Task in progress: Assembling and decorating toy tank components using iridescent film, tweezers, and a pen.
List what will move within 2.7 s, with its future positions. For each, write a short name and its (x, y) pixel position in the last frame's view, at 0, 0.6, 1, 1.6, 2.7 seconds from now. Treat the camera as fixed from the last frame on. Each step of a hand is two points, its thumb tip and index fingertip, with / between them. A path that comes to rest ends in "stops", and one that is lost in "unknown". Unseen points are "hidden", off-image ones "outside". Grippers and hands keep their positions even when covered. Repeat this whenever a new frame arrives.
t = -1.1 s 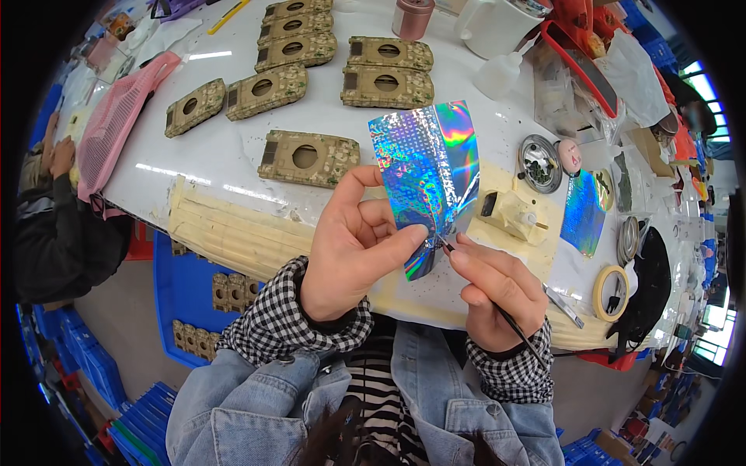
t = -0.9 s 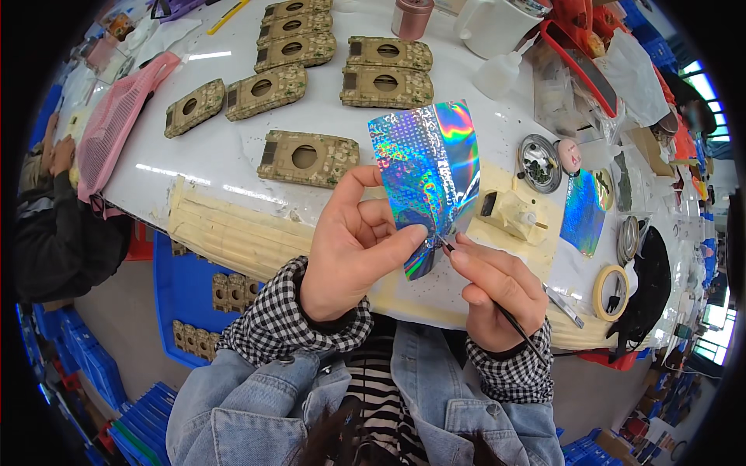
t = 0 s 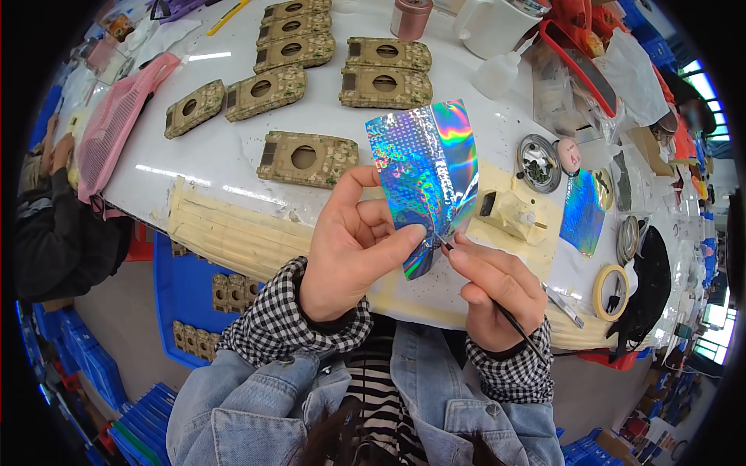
iridescent holographic film sheet: (424, 176) (404, 164) stops
black tweezers: (498, 306) (495, 323) (464, 340) (461, 334) (459, 335)
left hand: (418, 230)/(397, 175) (395, 201)/(371, 159) (380, 193)/(361, 156) stops
right hand: (449, 292)/(454, 252) (445, 311)/(453, 273) (434, 319)/(439, 293) (434, 309)/(436, 283) (439, 320)/(451, 305)

